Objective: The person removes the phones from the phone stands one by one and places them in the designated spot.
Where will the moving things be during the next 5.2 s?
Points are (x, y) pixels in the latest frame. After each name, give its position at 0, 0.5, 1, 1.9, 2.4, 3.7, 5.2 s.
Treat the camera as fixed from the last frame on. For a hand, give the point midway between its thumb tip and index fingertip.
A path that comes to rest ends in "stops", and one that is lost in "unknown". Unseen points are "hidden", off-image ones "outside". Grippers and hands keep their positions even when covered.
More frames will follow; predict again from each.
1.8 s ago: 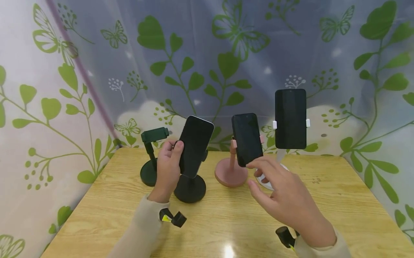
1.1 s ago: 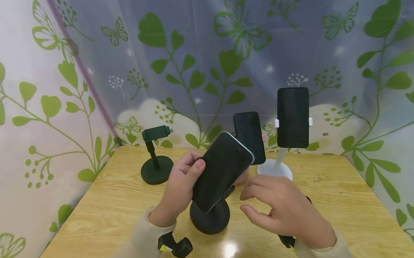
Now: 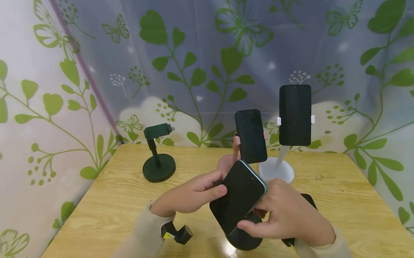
black phone stand: (245, 236) (244, 236) (244, 236) (228, 224) (226, 224) (221, 223) (221, 224)
left hand: (228, 187) (222, 182) (222, 184) (221, 197) (223, 197) (227, 199) (227, 200)
right hand: (245, 218) (249, 219) (249, 219) (256, 197) (271, 160) (225, 170) (232, 172)

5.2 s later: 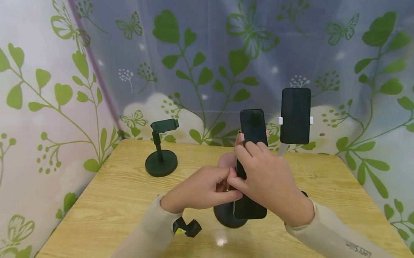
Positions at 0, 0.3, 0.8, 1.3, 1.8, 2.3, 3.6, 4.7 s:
phone with light blue edges: (250, 188) (250, 189) (250, 190) (251, 194) (250, 197) (250, 197) (253, 201) (304, 211)
black phone stand: (228, 212) (228, 212) (228, 211) (227, 211) (227, 211) (227, 212) (231, 205) (234, 200)
left hand: (234, 190) (228, 189) (225, 188) (228, 187) (226, 185) (228, 186) stops
right hand: (239, 164) (239, 164) (238, 164) (239, 170) (239, 171) (239, 172) (247, 188) (308, 195)

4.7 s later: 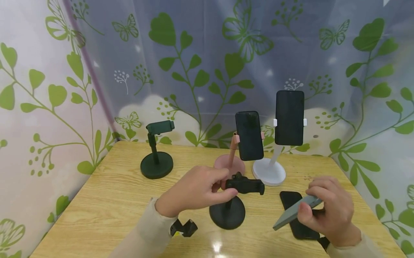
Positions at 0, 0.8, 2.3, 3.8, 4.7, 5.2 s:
phone with light blue edges: (298, 211) (323, 204) (330, 217) (327, 218) hidden hidden
right hand: (302, 195) (324, 184) (309, 191) (309, 192) unknown

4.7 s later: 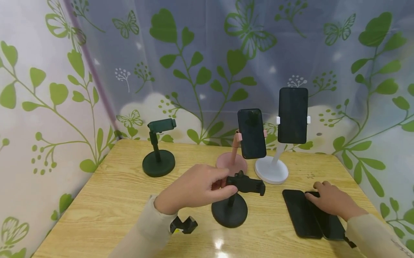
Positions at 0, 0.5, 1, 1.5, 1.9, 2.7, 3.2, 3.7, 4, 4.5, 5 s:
black phone stand: (232, 199) (233, 198) (231, 196) (230, 195) (229, 194) (214, 171) (201, 150) (200, 149) (200, 149) (201, 149) (202, 144)
left hand: (224, 186) (225, 186) (225, 187) (225, 187) (232, 183) (208, 143) (194, 133) (193, 132) (190, 131) (193, 135) (197, 134)

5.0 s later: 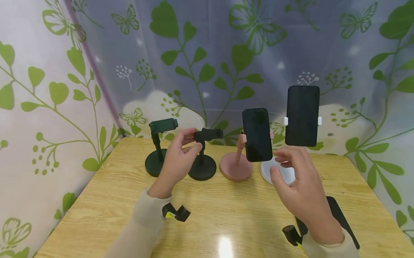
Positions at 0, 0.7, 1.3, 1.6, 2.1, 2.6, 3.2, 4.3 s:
phone with black edges: (257, 135) (257, 135) (257, 135) (257, 135) (256, 135) (257, 135) (259, 143) (247, 195)
pink phone stand: (237, 157) (237, 157) (237, 157) (237, 157) (237, 157) (237, 157) (240, 164) (223, 211)
left hand: (199, 135) (211, 143) (225, 156) (223, 152) (227, 161) (225, 160) (222, 164) (225, 181)
right hand: (271, 158) (272, 159) (270, 153) (265, 129) (253, 114) (248, 116) (249, 121) (236, 165)

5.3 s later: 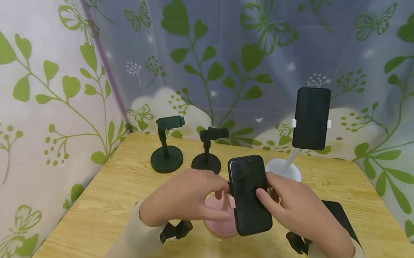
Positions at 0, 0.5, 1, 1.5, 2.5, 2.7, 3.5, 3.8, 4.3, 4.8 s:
phone with black edges: (250, 195) (249, 199) (248, 198) (240, 190) (243, 193) (243, 191) (249, 187) stops
left hand: (226, 203) (229, 217) (228, 209) (225, 196) (223, 196) (223, 193) (229, 190) (230, 190) (232, 190) (234, 190)
right hand: (260, 191) (254, 208) (253, 213) (246, 205) (258, 194) (259, 197) (261, 179) (263, 159) (244, 150) (233, 157)

